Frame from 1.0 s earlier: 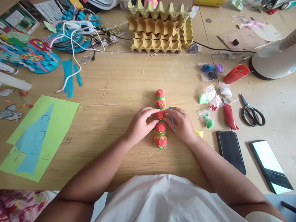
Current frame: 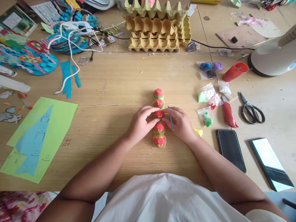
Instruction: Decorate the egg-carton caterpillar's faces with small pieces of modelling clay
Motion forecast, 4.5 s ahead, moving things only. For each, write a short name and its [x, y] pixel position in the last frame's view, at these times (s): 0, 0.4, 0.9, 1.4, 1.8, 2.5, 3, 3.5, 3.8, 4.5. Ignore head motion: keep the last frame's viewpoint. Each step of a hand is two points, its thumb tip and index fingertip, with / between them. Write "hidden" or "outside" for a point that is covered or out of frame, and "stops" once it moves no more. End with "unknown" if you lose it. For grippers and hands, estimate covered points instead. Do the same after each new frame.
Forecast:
blue sculpting tool: [171, 119] [171, 120] [169, 120] [169, 120] [171, 120] [171, 121] [197, 115] [293, 137] [266, 134] hidden
small plastic bag of yellow clay: [198, 132] [198, 132] [198, 132] [198, 132] [198, 132] [198, 132] [198, 132] [198, 132] [198, 132] [191, 126]
left hand: [158, 118]/[161, 109] [156, 119]/[159, 109] [156, 119]/[159, 110] [155, 120]/[159, 112] [155, 120]/[159, 111] [158, 120]/[160, 112] [149, 112]/[151, 112] [151, 125]/[153, 125] [148, 127]/[150, 127] [147, 128]/[151, 127]
right hand: [162, 118]/[161, 112] [162, 119]/[160, 112] [160, 119]/[159, 112] [159, 119]/[159, 112] [165, 117]/[160, 113] [165, 118]/[160, 114] [188, 104]/[179, 105] [269, 105]/[243, 115] [246, 112]/[231, 118] [189, 128]/[192, 126]

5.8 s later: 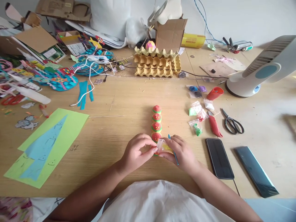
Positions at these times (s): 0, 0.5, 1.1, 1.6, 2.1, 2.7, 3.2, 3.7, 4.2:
blue sculpting tool: [174, 153] [173, 155] [172, 156] [180, 153] [177, 160] [175, 162] [175, 154] [175, 156] [173, 159]
small plastic bag of yellow clay: [164, 146] [162, 148] [163, 149] [164, 150] [164, 146] [166, 146] [163, 149] [162, 150] [161, 152]
left hand: [155, 147]/[157, 147] [155, 146]/[155, 149] [156, 148]/[157, 149] [156, 149]/[157, 152] [162, 155]/[164, 156] [156, 147]/[158, 149] [154, 145]/[153, 149] [154, 147]/[157, 149] [157, 152]/[160, 152]
right hand: [160, 153]/[160, 140] [160, 151]/[158, 139] [158, 153]/[157, 140] [162, 158]/[167, 142] [165, 154]/[166, 158] [165, 154]/[167, 160] [161, 155]/[161, 146] [162, 158]/[161, 148] [159, 160]/[159, 149]

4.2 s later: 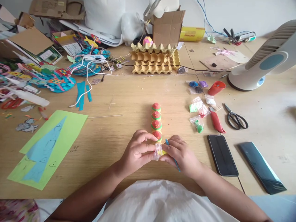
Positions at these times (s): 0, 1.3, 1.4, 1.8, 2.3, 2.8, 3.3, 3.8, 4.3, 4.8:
blue sculpting tool: [174, 157] [179, 149] [180, 148] [186, 136] [186, 133] [177, 153] [174, 153] [178, 153] [179, 148] [175, 158]
small plastic bag of yellow clay: [160, 151] [167, 146] [168, 144] [179, 136] [179, 132] stops
tiny piece of yellow clay: hidden [152, 144] [150, 143] [152, 140] [152, 142] [157, 146] [158, 148] hidden hidden hidden
left hand: [157, 151]/[160, 151] [149, 145]/[150, 139] [149, 143]/[151, 138] [150, 141]/[152, 139] [151, 141]/[151, 142] [155, 144]/[158, 148] [158, 147]/[163, 151] [154, 144]/[160, 145] [154, 145]/[159, 144] [162, 157]/[164, 153]
right hand: [159, 159]/[160, 148] [165, 150]/[164, 146] [166, 149]/[164, 143] [174, 134]/[174, 138] [175, 131]/[177, 126] [164, 151]/[160, 147] [159, 154]/[157, 147] [165, 149]/[166, 153] [162, 149]/[167, 150] [159, 157]/[161, 162]

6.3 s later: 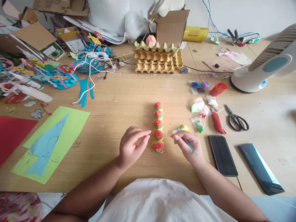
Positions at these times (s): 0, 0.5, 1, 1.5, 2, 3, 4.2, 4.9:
blue sculpting tool: [188, 143] [183, 149] [178, 155] [178, 152] stops
tiny piece of yellow clay: [151, 134] [159, 141] [164, 151] [162, 151] stops
left hand: [146, 136]/[150, 134] [154, 142]/[160, 140] [164, 155]/[166, 148] [159, 150]/[161, 150] [159, 149]/[161, 147] [158, 151]/[161, 153] [160, 152]/[164, 148] [159, 152]/[161, 148]
right hand: [174, 136]/[172, 142] [168, 142]/[166, 150] [164, 149]/[165, 158] [162, 153]/[158, 152] [163, 150]/[162, 151] [163, 154]/[161, 153] [163, 152]/[161, 153] [163, 150]/[163, 151]

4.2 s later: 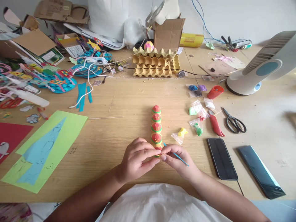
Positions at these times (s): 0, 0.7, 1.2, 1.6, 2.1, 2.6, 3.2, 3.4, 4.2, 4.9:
right hand: [161, 156]/[160, 157] [162, 154]/[161, 155] [161, 153]/[162, 155] [161, 154]/[161, 156] [161, 156]/[160, 156] [161, 156]/[160, 155] [161, 155]/[160, 156] [161, 155]/[160, 156] [164, 150]/[163, 152] [163, 151]/[162, 153]

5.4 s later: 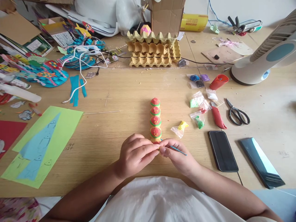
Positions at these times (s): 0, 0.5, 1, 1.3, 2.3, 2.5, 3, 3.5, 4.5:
left hand: [156, 148]/[159, 146] [155, 147]/[157, 147] [155, 147]/[157, 147] [155, 147]/[158, 147] [157, 148]/[159, 147] [157, 147]/[160, 148] [155, 147]/[160, 146] [156, 147]/[159, 149] [151, 140]/[152, 142]

